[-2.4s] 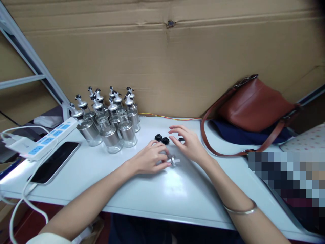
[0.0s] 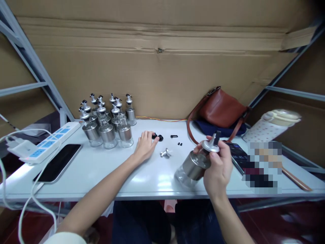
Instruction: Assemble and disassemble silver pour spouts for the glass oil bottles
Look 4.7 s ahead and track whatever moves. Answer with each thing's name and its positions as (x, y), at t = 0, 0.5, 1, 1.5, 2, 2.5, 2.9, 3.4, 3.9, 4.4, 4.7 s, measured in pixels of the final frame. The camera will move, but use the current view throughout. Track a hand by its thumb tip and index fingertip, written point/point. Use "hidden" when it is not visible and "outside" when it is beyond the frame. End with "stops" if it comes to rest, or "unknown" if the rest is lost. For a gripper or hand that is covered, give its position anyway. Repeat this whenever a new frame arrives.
glass oil bottle with steel sleeve: (193, 167) (183, 168) (179, 165) (179, 168) (180, 168) (180, 168) (182, 169) (164, 171) (133, 158) (106, 147) (106, 147)
silver pour spout: (211, 144) (195, 151) (191, 149) (190, 145) (192, 144) (196, 149) (197, 145) (201, 137) (185, 152) (178, 150) (173, 144)
black spout lever: (217, 138) (195, 146) (190, 145) (188, 139) (190, 137) (195, 145) (193, 136) (202, 133) (185, 144) (180, 143) (174, 137)
black ribbed stopper: hidden hidden hidden hidden hidden hidden hidden (197, 147) (180, 158) (174, 156) (170, 149)
left hand: (157, 138)/(155, 136) (169, 153)/(170, 151) (189, 185)/(184, 155) (185, 181)/(184, 171) (188, 183)/(188, 170) (185, 185)/(183, 172) (187, 187)/(185, 172) (172, 189)/(167, 167) unknown
right hand: (210, 150)/(207, 140) (184, 156)/(185, 146) (184, 156)/(180, 143) (182, 147)/(179, 143) (184, 144)/(181, 143) (188, 153)/(184, 144) (196, 150)/(184, 143) (207, 138)/(191, 140) (185, 152)/(181, 153) (176, 147)/(188, 153) (171, 142)/(180, 144)

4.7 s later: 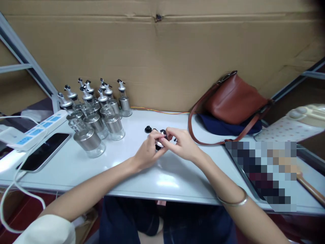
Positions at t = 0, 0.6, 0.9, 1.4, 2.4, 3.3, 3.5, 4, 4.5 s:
silver pour spout: (160, 142) (162, 148) (163, 151) (166, 157) (166, 157) (167, 150) (163, 152) (167, 161) (168, 166)
black spout lever: (164, 134) (167, 140) (168, 143) (170, 147) hidden (173, 142) (171, 148) (174, 155) hidden
black ribbed stopper: (158, 147) (159, 153) (161, 155) (163, 162) (163, 162) (163, 155) (159, 157) (162, 164) (164, 170)
left hand: (168, 145)/(164, 138) (172, 163)/(159, 148) (173, 167)/(161, 153) (173, 162)/(165, 157) (173, 163)/(162, 158) (177, 164)/(165, 147) (177, 162)/(165, 157) (178, 168)/(168, 168) (180, 173)/(172, 174)
right hand: (161, 138)/(171, 142) (165, 149)/(164, 135) (164, 153)/(165, 140) (165, 153)/(171, 148) (170, 146)/(172, 152) (169, 146)/(167, 141) (165, 151)/(168, 144) (170, 153)/(173, 155) (174, 156)/(175, 161)

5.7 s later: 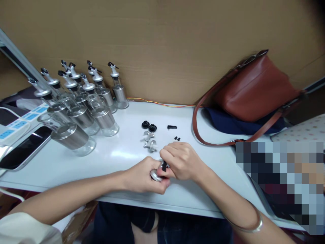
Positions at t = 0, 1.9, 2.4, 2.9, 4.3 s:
silver pour spout: (156, 175) (156, 153) (160, 153) (158, 152) (154, 156)
black spout lever: (165, 165) (171, 128) stops
tiny black spout cap: hidden (157, 143) (162, 144) (162, 142) (167, 143)
left hand: (166, 185)/(153, 183) (169, 159)/(158, 153) (162, 149)/(159, 153) (159, 142)/(161, 150) (158, 144)/(158, 154)
right hand: (159, 168)/(168, 166) (179, 131)/(171, 128) (170, 134)/(165, 135) (163, 142)/(160, 144) (169, 139)/(168, 149)

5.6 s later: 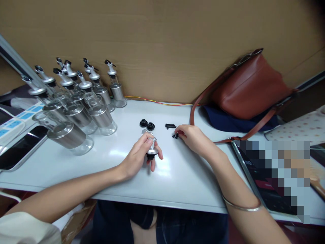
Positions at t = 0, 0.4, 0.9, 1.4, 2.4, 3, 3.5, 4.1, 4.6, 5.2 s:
silver pour spout: (152, 150) (152, 150) (153, 151) (154, 151) (166, 144) (164, 144) (161, 139) (164, 139) (167, 138) (181, 116)
black ribbed stopper: (150, 157) (151, 157) (151, 157) (151, 157) (159, 146) (155, 145) (155, 139) (157, 139) (158, 138) (136, 113)
left hand: (154, 138)/(152, 146) (153, 139)/(153, 146) (155, 139)/(154, 148) (156, 140)/(155, 148) (161, 151)/(154, 145) (161, 149)/(157, 146) (154, 135)/(152, 143) (158, 132)/(156, 146) (158, 136)/(158, 144) (134, 119)/(137, 111)
right hand: (181, 133)/(174, 135) (183, 134)/(172, 134) (183, 136)/(171, 137) (180, 137)/(169, 140) (167, 138)/(179, 150) (163, 142)/(170, 154) (161, 141)/(161, 145) (171, 137)/(162, 139) (169, 136)/(165, 141) (185, 120)/(181, 120)

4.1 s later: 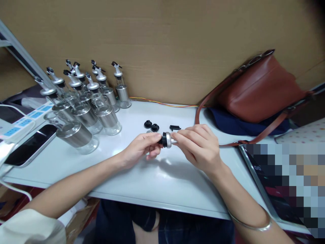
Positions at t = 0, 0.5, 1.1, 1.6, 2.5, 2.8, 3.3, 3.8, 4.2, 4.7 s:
silver pour spout: (169, 140) (171, 139) (187, 118) (178, 120) (161, 150) (163, 148) (161, 150) (160, 150) (156, 151) (156, 151)
black ribbed stopper: (164, 140) (166, 139) (142, 114) (139, 119) (146, 116) stops
silver pour spout: hidden hidden (153, 145) (153, 145) (153, 145) (155, 144) (154, 149) (153, 148) (149, 151) (149, 151)
silver pour spout: hidden hidden (151, 137) (151, 137) (151, 137) (152, 139) (155, 143) (149, 145) (144, 146) (144, 146)
left hand: (164, 133)/(161, 147) (164, 137)/(163, 146) (139, 119)/(142, 112) (136, 121)/(141, 115) (146, 122)/(150, 121) (163, 155)/(163, 134) (162, 164)/(166, 139) (161, 155)/(162, 143) (150, 132)/(153, 120) (5, 114)/(2, 101)
right hand: (177, 139)/(168, 141) (176, 138)/(171, 143) (192, 122)/(187, 122) (184, 125)/(182, 121) (167, 145)/(164, 147) (164, 153)/(168, 147) (162, 158)/(162, 147) (164, 151)/(159, 143) (173, 136)/(172, 127) (103, 132)/(105, 100)

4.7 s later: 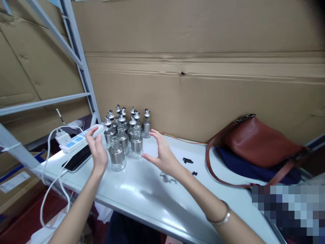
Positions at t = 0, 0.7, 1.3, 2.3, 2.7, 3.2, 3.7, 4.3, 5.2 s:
glass oil bottle with steel sleeve: (117, 154) (128, 153) (126, 159) (126, 159) (126, 159) hidden hidden hidden hidden
glass oil bottle with spout: (123, 136) (123, 132) (123, 130) (120, 121) (94, 125) (112, 156) (121, 151) (122, 143) (119, 139)
glass oil bottle with spout: (138, 128) (141, 129) (143, 130) (135, 118) (123, 140) (127, 162) (129, 155) (131, 146) (132, 148)
left hand: (98, 135)/(98, 128) (124, 132)/(129, 129) (124, 113)/(122, 109) (118, 94)/(117, 87) (63, 81)/(63, 70) (109, 144)/(109, 140) (123, 136)/(118, 129) (124, 130)/(118, 123) (130, 135)/(127, 130)
right hand: (143, 154)/(147, 134) (127, 155)/(133, 131) (139, 120)/(142, 117) (135, 102)/(135, 94) (132, 108)/(131, 94) (125, 152)/(124, 145) (120, 148)/(133, 133) (126, 138)/(136, 127) (156, 194)/(159, 181)

